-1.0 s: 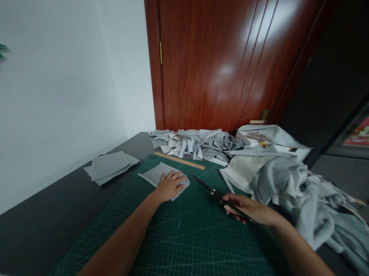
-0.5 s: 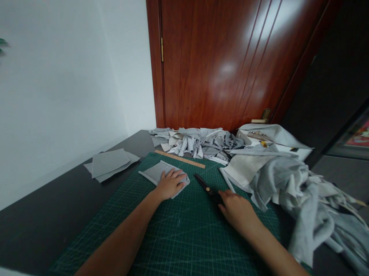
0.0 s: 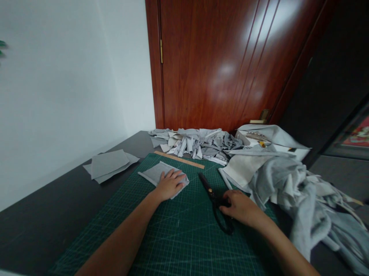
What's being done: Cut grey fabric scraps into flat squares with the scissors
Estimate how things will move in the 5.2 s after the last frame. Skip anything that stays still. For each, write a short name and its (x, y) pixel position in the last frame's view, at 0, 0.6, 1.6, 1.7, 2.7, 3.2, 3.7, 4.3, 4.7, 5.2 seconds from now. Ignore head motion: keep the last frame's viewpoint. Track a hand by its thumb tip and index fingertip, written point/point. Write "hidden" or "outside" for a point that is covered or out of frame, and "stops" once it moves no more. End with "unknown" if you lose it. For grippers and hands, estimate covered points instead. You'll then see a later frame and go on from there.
black tailor scissors: (214, 199) (214, 192) (216, 196) (216, 196) (211, 201) (208, 205) (207, 203) (206, 195) stops
right hand: (222, 207)/(223, 202) (227, 205)/(227, 204) (221, 204)/(212, 196) (221, 203)/(211, 197) (219, 202)/(209, 200) (217, 206)/(205, 209) (212, 205)/(203, 205) (209, 202)/(202, 196) (206, 201)/(205, 199) (207, 201)/(204, 199)

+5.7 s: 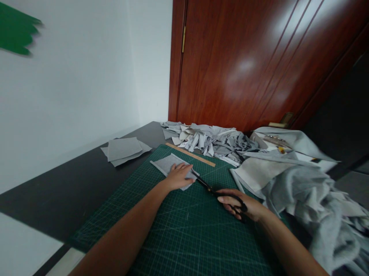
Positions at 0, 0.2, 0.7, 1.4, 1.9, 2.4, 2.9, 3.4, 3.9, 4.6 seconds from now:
black tailor scissors: (216, 194) (216, 194) (217, 195) (218, 196) (218, 197) (220, 201) (214, 196) (216, 197) (217, 197) (234, 213)
grey fabric piece with curled edges: (174, 169) (174, 170) (174, 169) (174, 169) (178, 172) (179, 174) (179, 174) (179, 174) (178, 175) (188, 184)
left hand: (193, 180)/(194, 166) (191, 178)/(194, 166) (190, 179)/(192, 165) (190, 181)/(193, 166) (194, 185)/(197, 169) (192, 181)/(198, 168) (190, 183)/(196, 164) (190, 183)/(195, 163) (185, 176)/(192, 164) (200, 187)/(200, 177)
right hand: (218, 198)/(215, 197) (218, 198)/(215, 197) (219, 200)/(215, 196) (219, 201)/(216, 197) (222, 201)/(217, 201) (223, 203)/(216, 202) (217, 196)/(212, 200) (218, 199)/(214, 200) (220, 201)/(217, 202) (244, 216)/(231, 213)

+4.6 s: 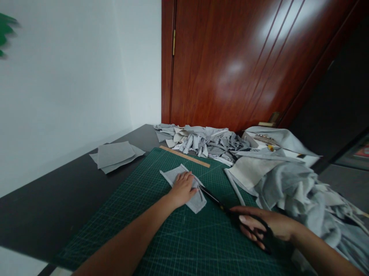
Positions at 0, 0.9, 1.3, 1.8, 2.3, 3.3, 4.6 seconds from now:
black tailor scissors: (229, 213) (220, 205) (218, 203) (217, 203) (217, 205) (234, 218) (222, 207)
grey fabric piece with curled edges: (184, 187) (184, 187) (184, 187) (184, 187) (183, 187) (190, 194) (192, 195)
left hand: (196, 189)/(196, 179) (195, 188)/(194, 174) (196, 188)/(194, 174) (196, 188)/(194, 173) (195, 188)/(193, 173) (194, 189)/(198, 183) (200, 193)/(198, 170)
right hand: (239, 215)/(227, 213) (224, 207)/(217, 207) (221, 204)/(216, 205) (218, 207)/(218, 211) (218, 207)/(221, 213) (243, 223)/(231, 222) (224, 211)/(226, 218)

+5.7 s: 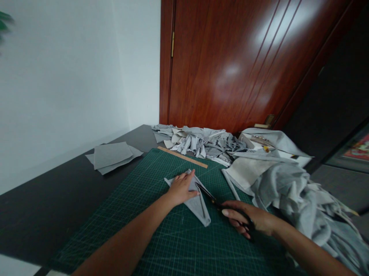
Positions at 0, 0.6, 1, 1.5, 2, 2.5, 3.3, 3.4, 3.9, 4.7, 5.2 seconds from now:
black tailor scissors: (220, 207) (223, 211) (221, 208) (219, 205) (219, 204) (219, 204) (213, 199) (212, 198) (212, 198) (208, 195) (208, 192)
right hand: (223, 210)/(228, 217) (228, 213)/(229, 223) (224, 209)/(228, 218) (221, 207)/(227, 216) (221, 209)/(224, 214) (223, 207)/(226, 215) (213, 202)/(216, 208) (212, 201)/(216, 207) (211, 202)/(214, 206) (206, 193)/(213, 202) (206, 191)/(214, 199)

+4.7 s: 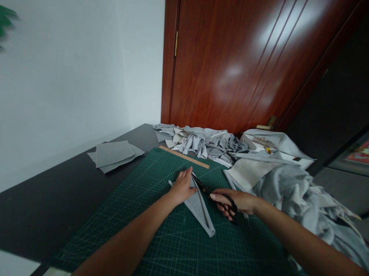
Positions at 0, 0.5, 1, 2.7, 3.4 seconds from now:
black tailor scissors: (210, 195) (211, 192) (211, 192) (221, 185) (241, 176)
grey fabric piece with curled edges: (193, 200) (193, 200) (193, 200) (123, 152) (125, 153)
narrow grey fabric strip: (231, 181) (231, 181) (231, 181) (231, 181) (264, 197)
thin grey fabric strip: hidden hidden hidden (224, 173) (233, 185)
left hand: (194, 190)/(192, 168) (195, 190)/(192, 167) (195, 189)/(192, 166) (123, 146)/(115, 139) (223, 189)/(233, 186)
right hand: (209, 194)/(215, 203) (209, 192)/(217, 200) (209, 195)/(217, 200) (222, 184)/(223, 193) (237, 176)/(234, 174)

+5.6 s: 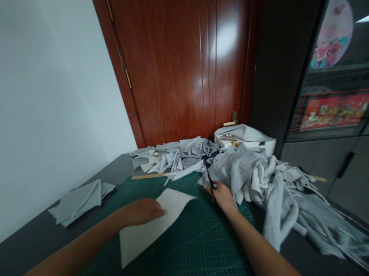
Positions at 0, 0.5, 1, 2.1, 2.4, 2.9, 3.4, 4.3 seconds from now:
black tailor scissors: (210, 182) (211, 183) (211, 184) (209, 226) (208, 226) (190, 218) (187, 215) (189, 214)
cream fabric piece: (153, 225) (159, 225) (158, 218) (155, 214) (153, 217) (156, 217) stops
left hand: (164, 210)/(157, 216) (173, 198)/(169, 199) (162, 194)/(163, 182) (169, 211)/(171, 210) (169, 209)/(170, 210) (166, 211)/(170, 198) (174, 210)/(170, 196) (175, 211)/(168, 196)
right hand: (207, 186)/(209, 184) (207, 186)/(210, 184) (205, 188)/(208, 185) (217, 225)/(207, 223) (210, 220)/(205, 224) (190, 215)/(201, 227) (185, 211)/(197, 224) (189, 216)/(198, 223)

